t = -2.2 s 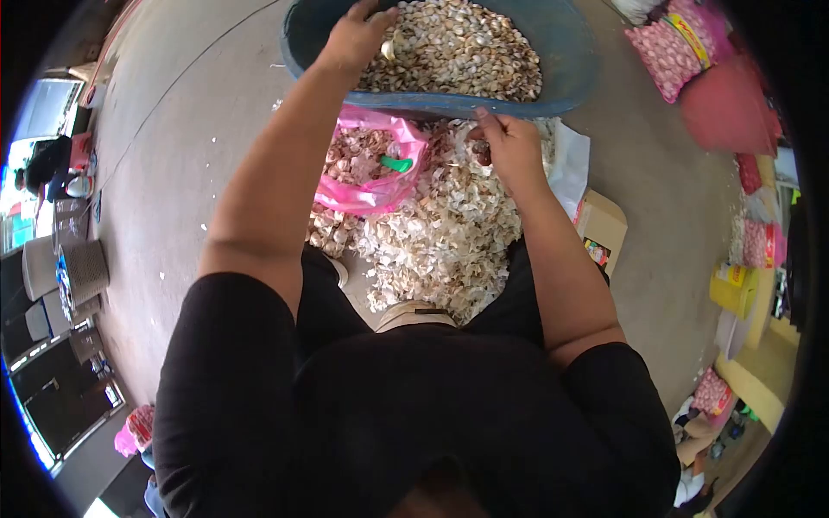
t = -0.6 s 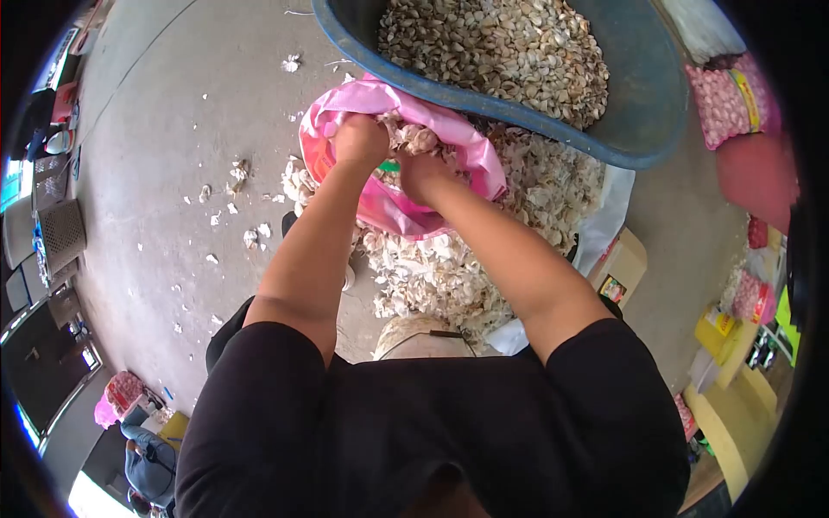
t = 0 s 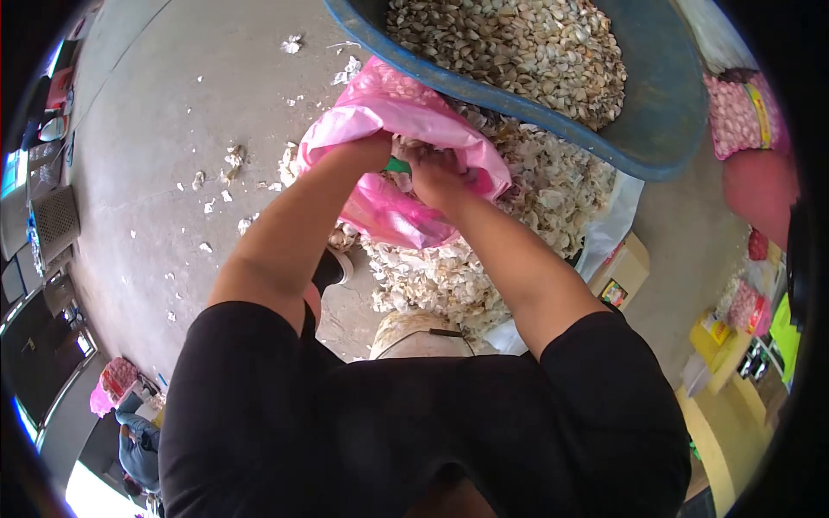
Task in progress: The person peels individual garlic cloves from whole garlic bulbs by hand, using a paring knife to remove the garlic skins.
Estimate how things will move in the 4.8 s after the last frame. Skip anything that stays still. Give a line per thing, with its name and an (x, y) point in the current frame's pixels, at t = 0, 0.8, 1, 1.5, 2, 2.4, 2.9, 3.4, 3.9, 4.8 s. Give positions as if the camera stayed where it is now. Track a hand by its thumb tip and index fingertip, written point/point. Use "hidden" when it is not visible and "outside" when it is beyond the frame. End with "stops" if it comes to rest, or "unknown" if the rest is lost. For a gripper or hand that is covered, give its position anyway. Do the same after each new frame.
green utility knife: (399, 166) (414, 206) (424, 231) (501, 299) (541, 238) (547, 273) (546, 267) (517, 294) (459, 244) (451, 235)
white garlic bulb: hidden (322, 183) (292, 228) (367, 216) (448, 206) (446, 191) (437, 200) (414, 202) (385, 183) (509, 253)
left hand: (388, 139)/(389, 126) (328, 149)/(342, 155) (312, 209)/(327, 197) (397, 262)/(401, 244) (424, 162)/(471, 195) (402, 134)/(462, 178) (401, 132)/(451, 198) (373, 127)/(434, 194) (336, 126)/(398, 169) (497, 193)/(510, 240)
right hand: (413, 169)/(415, 155) (406, 214)/(412, 187) (436, 198)/(445, 187) (499, 270)/(483, 253) (540, 267)/(544, 218) (545, 289)/(556, 245) (551, 282)/(551, 244) (535, 293)/(532, 255) (478, 250)/(479, 230) (539, 254)/(527, 268)

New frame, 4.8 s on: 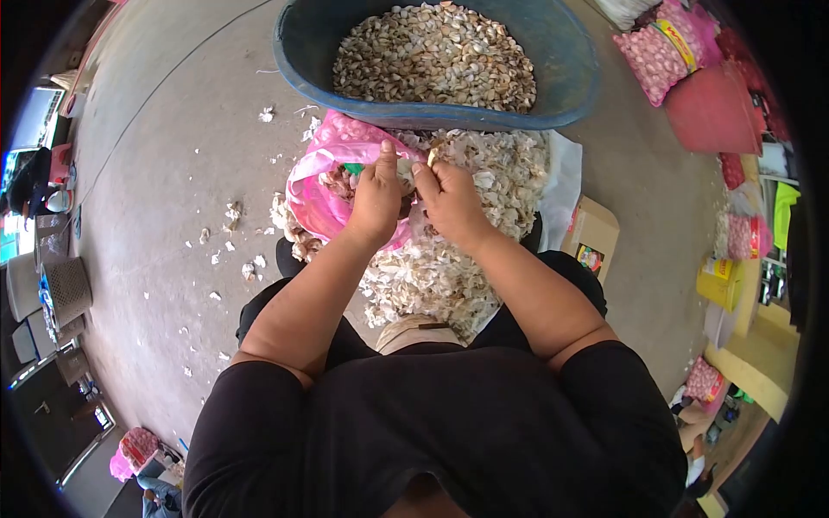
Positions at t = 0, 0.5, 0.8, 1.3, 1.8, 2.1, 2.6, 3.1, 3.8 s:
white garlic bulb: (404, 177) (414, 171) (418, 180) (436, 184) (433, 186) (434, 187) (434, 186) (428, 180) (433, 170)
left hand: (382, 143)/(407, 174) (395, 145)/(416, 170) (410, 155)/(425, 175) (414, 157)/(431, 176) (418, 157)/(434, 176) (413, 158)/(432, 175) (415, 152)/(433, 174) (409, 150)/(426, 174) (451, 191)/(439, 162)
right hand: (418, 166)/(422, 186) (486, 174)/(500, 173) (425, 164)/(438, 178) (447, 157)/(440, 167) (444, 159)/(440, 174) (438, 158)/(443, 170) (444, 163)/(439, 172) (436, 175)/(440, 166) (464, 166)/(464, 167)

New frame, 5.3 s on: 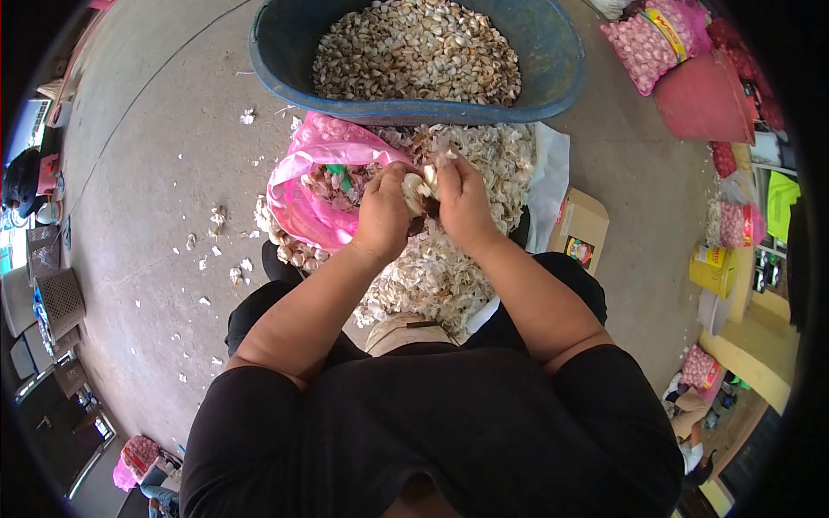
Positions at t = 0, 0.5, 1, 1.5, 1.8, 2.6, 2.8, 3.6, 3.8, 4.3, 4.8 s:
white garlic bulb: (418, 190) (412, 182) (412, 175) (404, 180) (405, 172) (405, 173) (409, 173) (400, 178) (400, 178) (407, 191) (396, 176)
left hand: (397, 165)/(418, 173) (438, 194)/(427, 175) (421, 185)/(410, 167) (417, 186)/(406, 178) (412, 176)/(403, 167) (415, 181)/(408, 169) (417, 185)/(409, 173) (410, 176)/(407, 172) (413, 178)/(410, 173) (410, 189)/(415, 181) (403, 171)/(406, 163)
right hand: (442, 154)/(429, 166) (427, 156)/(432, 177) (456, 153)/(454, 140) (424, 175)/(432, 169) (438, 156)/(436, 156) (430, 172)/(435, 168) (418, 179)/(425, 172) (417, 190)/(426, 189) (419, 189)/(423, 184) (423, 200)/(431, 190) (432, 170)/(421, 178)

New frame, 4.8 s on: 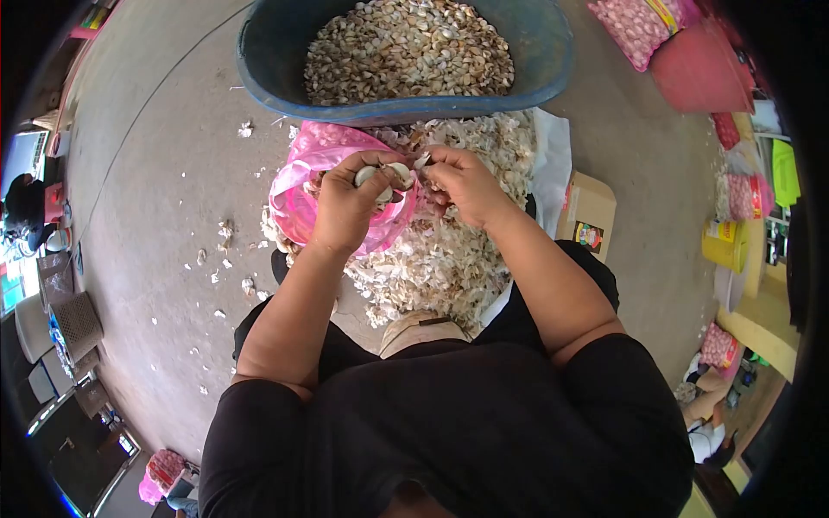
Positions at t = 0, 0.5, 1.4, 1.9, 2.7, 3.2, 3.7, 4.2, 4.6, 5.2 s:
white garlic bulb: (386, 177) (383, 186) (373, 185) (372, 186) (373, 201) (389, 203) (344, 180) (388, 174) (400, 171) (404, 169)
left hand: (393, 172)/(396, 163) (396, 178)/(397, 175) (384, 175)/(386, 167) (387, 176)/(388, 169) (392, 189)/(393, 186) (381, 177)/(389, 180) (328, 168)/(343, 150) (377, 171)/(373, 163) (383, 151)/(403, 156) (405, 170)/(404, 163)
right hand: (422, 167)/(414, 176) (405, 192)/(407, 199) (438, 156)/(446, 163) (436, 161)/(458, 160) (429, 175)/(431, 181) (421, 168)/(404, 186) outside/(428, 10) (392, 173)/(389, 163) (409, 143)/(404, 152) (413, 144)/(416, 157)

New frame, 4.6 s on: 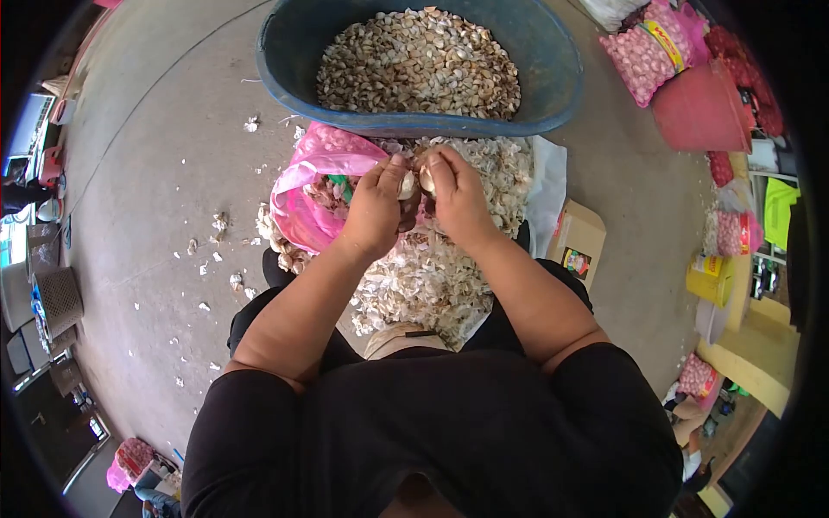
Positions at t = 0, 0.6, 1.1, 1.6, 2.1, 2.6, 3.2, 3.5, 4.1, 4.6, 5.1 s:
white garlic bulb: (413, 184) (417, 182) (409, 171) (380, 162) (409, 183) (413, 190) (413, 213) (409, 173) (407, 175) stops
left hand: (399, 162)/(417, 170) (418, 183)/(416, 177) (414, 172)/(409, 172) (386, 159)/(382, 161) (417, 195)/(410, 188) (410, 184)/(406, 189) (420, 215)/(425, 213) (398, 180)/(407, 174) (398, 160)/(407, 170) (398, 163)/(411, 180) (379, 155)/(398, 178)
right hand: (427, 158)/(420, 166) (429, 159)/(429, 172) (422, 168)/(429, 170) (448, 151)/(444, 154) (419, 172)/(430, 171) (416, 170)/(427, 178) (506, 93)/(486, 91) (425, 158)/(421, 156) (397, 189)/(407, 171) (402, 175)/(403, 167) (402, 182)/(399, 163)

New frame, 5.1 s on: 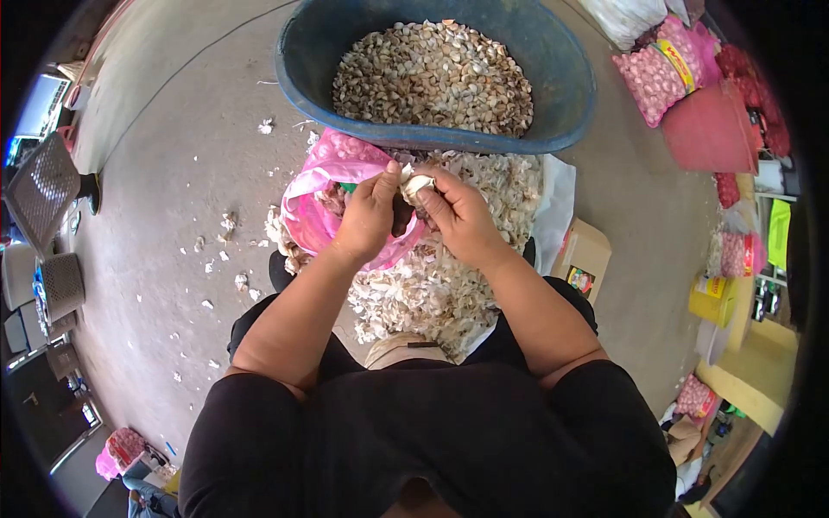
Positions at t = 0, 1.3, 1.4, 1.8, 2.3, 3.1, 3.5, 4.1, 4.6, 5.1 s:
green utility knife: (348, 188) (348, 188) (348, 188) (348, 188) (348, 188) (348, 188) (356, 198) (373, 222) (427, 242) (448, 220)
white garlic bulb: (416, 186) (424, 193) (426, 192) (432, 206) hidden hidden hidden hidden hidden hidden
garlic bulb with stem: hidden hidden hidden hidden hidden hidden hidden (339, 217) (363, 206) (362, 187)
left hand: (395, 167)/(412, 191) (426, 198)/(420, 193) (425, 196)/(421, 197) (420, 195)/(431, 210) (418, 165)/(420, 169) (360, 240)/(361, 235) (332, 197)/(332, 189) (334, 194)/(341, 199) (338, 184)/(365, 183) (344, 158)/(370, 167)
right hand: (417, 197)/(415, 177) (431, 178)/(440, 186) (431, 179)/(442, 187) (448, 181)/(457, 191) (467, 126)/(462, 127) (369, 225)/(370, 222) (349, 192)/(349, 184) (403, 231)/(403, 229) (439, 251)/(440, 221) (465, 235)/(457, 210)

